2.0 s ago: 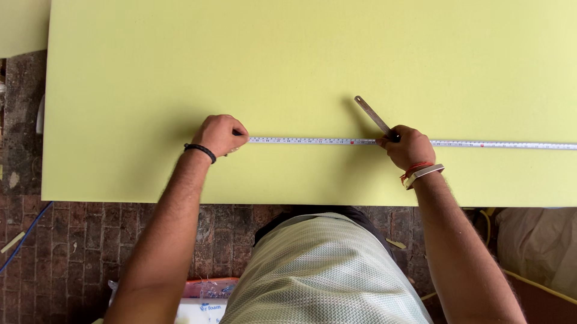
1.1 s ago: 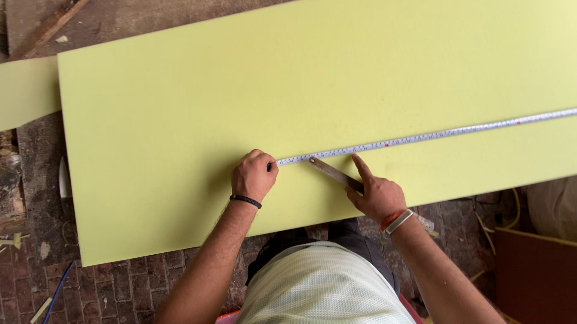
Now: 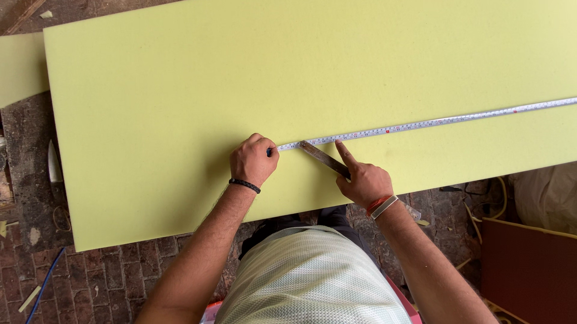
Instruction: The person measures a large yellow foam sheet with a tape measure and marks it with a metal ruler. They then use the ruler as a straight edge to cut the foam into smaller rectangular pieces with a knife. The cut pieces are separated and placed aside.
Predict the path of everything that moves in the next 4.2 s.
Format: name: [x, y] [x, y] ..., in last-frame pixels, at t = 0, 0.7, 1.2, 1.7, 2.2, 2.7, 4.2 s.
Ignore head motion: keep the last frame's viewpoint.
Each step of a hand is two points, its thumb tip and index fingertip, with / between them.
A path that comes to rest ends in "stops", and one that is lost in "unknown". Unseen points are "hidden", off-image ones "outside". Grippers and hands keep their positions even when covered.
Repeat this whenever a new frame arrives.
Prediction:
blue tape measure: [263, 154] [269, 154] [271, 150] [276, 145] [335, 152] [320, 156] [387, 138]
steel ruler-like blade: [355, 177] [342, 176] [338, 176] [359, 172] [449, 173] [517, 151] [530, 148]
left hand: [272, 148]/[270, 152] [278, 147]/[276, 151] [279, 145]/[279, 150] [286, 143]/[288, 145] [351, 146]/[349, 147] [336, 151]/[333, 152] [398, 133]/[396, 136]
right hand: [341, 177]/[341, 140] [326, 179]/[321, 142] [324, 179]/[314, 146] [347, 174]/[356, 150] [437, 164]/[435, 158] [504, 141]/[502, 137] [524, 138]/[526, 138]

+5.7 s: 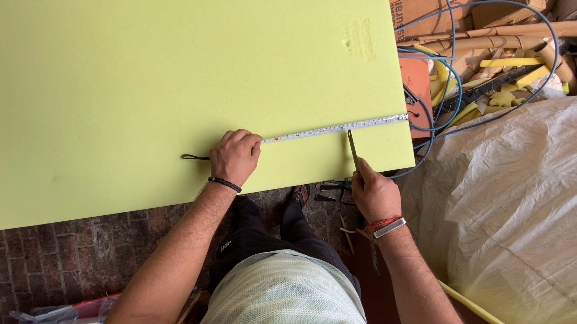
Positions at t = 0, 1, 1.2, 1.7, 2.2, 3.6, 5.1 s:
blue tape measure: [242, 149] [236, 151] [236, 151] [237, 151] [247, 142] [231, 54] [240, 63]
steel ruler-like blade: [362, 184] [354, 188] [355, 189] [356, 197] [375, 199] [354, 106] [347, 116]
left hand: [256, 142]/[256, 141] [253, 145]/[252, 144] [251, 144]/[251, 144] [253, 146]/[252, 145] [266, 138]/[261, 140] [249, 48]/[246, 50] [257, 56]/[253, 55]
right hand: [357, 174]/[360, 158] [350, 176]/[352, 161] [350, 175]/[351, 160] [349, 177]/[350, 166] [372, 175]/[378, 163] [346, 89]/[356, 67] [340, 92]/[343, 76]

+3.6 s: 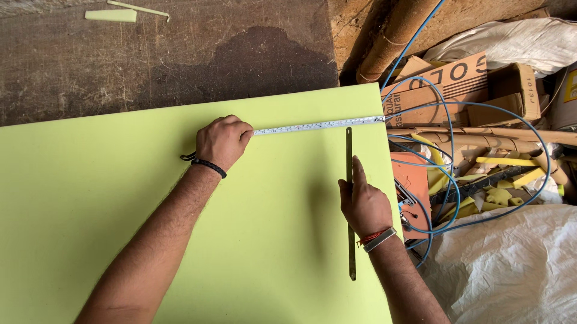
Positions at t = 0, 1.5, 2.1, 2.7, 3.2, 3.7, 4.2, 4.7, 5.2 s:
blue tape measure: [230, 138] [237, 145] [233, 144] [231, 149] [231, 148] [233, 201] [246, 276] [250, 261] [254, 254]
steel ruler-like blade: [351, 200] [343, 208] [341, 207] [385, 207] [394, 131] [415, 193] [417, 245] [412, 225] [410, 228]
left hand: [249, 132]/[245, 133] [255, 140]/[252, 138] [252, 138]/[249, 136] [248, 142]/[246, 142] [247, 140]/[244, 140] [250, 193]/[248, 194] [261, 263]/[258, 264] [267, 235]/[264, 236] [273, 237]/[271, 233]
right hand: [343, 183]/[354, 160] [337, 183]/[341, 165] [334, 180]/[336, 165] [376, 189]/[375, 194] [379, 123]/[384, 124] [397, 185]/[395, 187] [400, 239]/[402, 239] [398, 214]/[403, 212] [394, 219]/[394, 216]

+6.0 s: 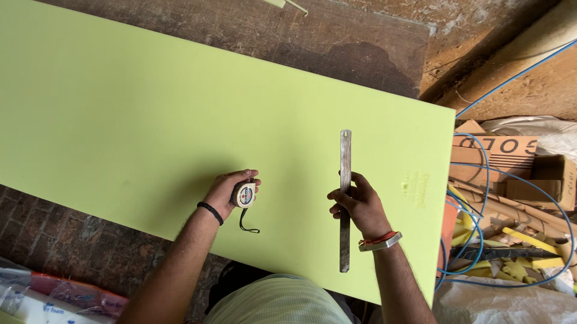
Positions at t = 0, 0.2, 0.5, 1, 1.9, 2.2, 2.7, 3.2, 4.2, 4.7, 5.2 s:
blue tape measure: [243, 193] [216, 169] [197, 142] [157, 142] stops
steel ruler-like blade: [345, 200] [313, 207] [278, 188] [204, 174] [222, 150] [246, 148] [183, 108] [154, 82] [193, 113] [224, 110] [230, 158]
long wooden straightedge: hidden hidden hidden hidden outside outside outside outside outside outside [21, 83]
large yellow foam sheet: [203, 140] [203, 140] [203, 140] [203, 140] [197, 138] [191, 124] [203, 140] stops
left hand: [248, 173]/[254, 176] [234, 158]/[234, 154] [229, 144]/[228, 135] [143, 129]/[147, 130] [87, 154]/[96, 176] [84, 164]/[97, 174] [52, 179]/[50, 199] [68, 87]/[64, 77] [64, 41]/[72, 26] [106, 17]/[111, 2] [183, 145]/[187, 148]
right hand: [338, 194]/[341, 181] [302, 192]/[305, 183] [267, 183]/[267, 172] [228, 203]/[230, 198] [220, 176]/[231, 179] [242, 183]/[247, 190] [188, 138]/[197, 133] [168, 102]/[174, 93] [203, 133]/[208, 129] [203, 111]/[203, 112] [221, 216]/[227, 205]

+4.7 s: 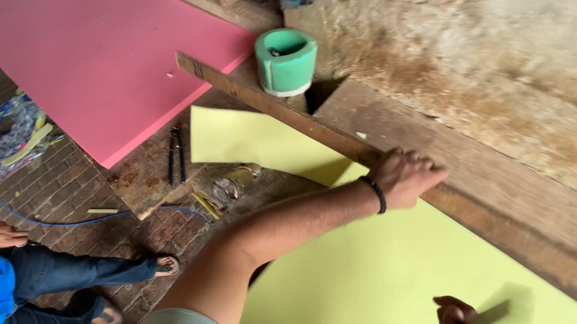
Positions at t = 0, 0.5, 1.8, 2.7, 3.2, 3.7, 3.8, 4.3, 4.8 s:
steel ruler-like blade: [491, 314] outside outside outside outside outside outside outside outside
long wooden straightedge: [388, 164] outside outside outside outside outside outside outside outside
left hand: [414, 179]/[431, 170] outside outside outside outside outside outside outside outside
right hand: [442, 286]/[443, 289] outside outside outside outside outside outside outside outside

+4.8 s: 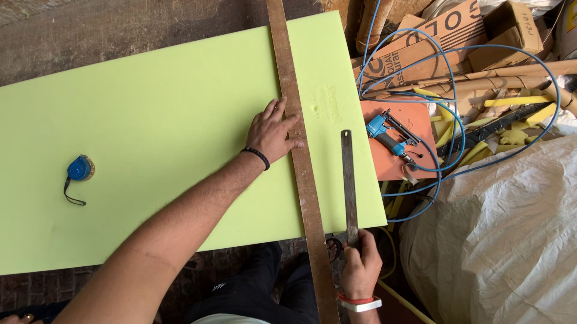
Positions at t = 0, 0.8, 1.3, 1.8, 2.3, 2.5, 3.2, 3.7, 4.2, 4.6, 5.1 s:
steel ruler-like blade: [350, 198] [320, 72] [314, 76] [322, 167] [322, 170] [339, 226] [368, 197] [333, 110] [311, 76] [317, 96] [346, 244]
long wooden straightedge: [298, 140] [305, 111] [308, 108] [303, 112] [305, 124] [310, 125] [319, 128] [310, 117] [304, 105] [305, 104] [313, 133]
left hand: [302, 147]/[295, 115] [312, 170]/[303, 109] [318, 171]/[308, 114] [308, 156]/[299, 98] [311, 184]/[306, 127] [315, 182]/[309, 121] [235, 44]/[233, 21] [330, 186]/[318, 128] [328, 204]/[314, 142] [328, 197]/[316, 138] [323, 174]/[312, 115]
right hand: [350, 246]/[351, 232] [322, 96]/[324, 75] [311, 77]/[311, 59] [323, 168]/[319, 146] [320, 182]/[322, 159] [337, 244]/[337, 220] [366, 246]/[376, 230] [336, 138]/[340, 116] [309, 77]/[308, 60] [316, 96]/[314, 79] [345, 261]/[344, 236]

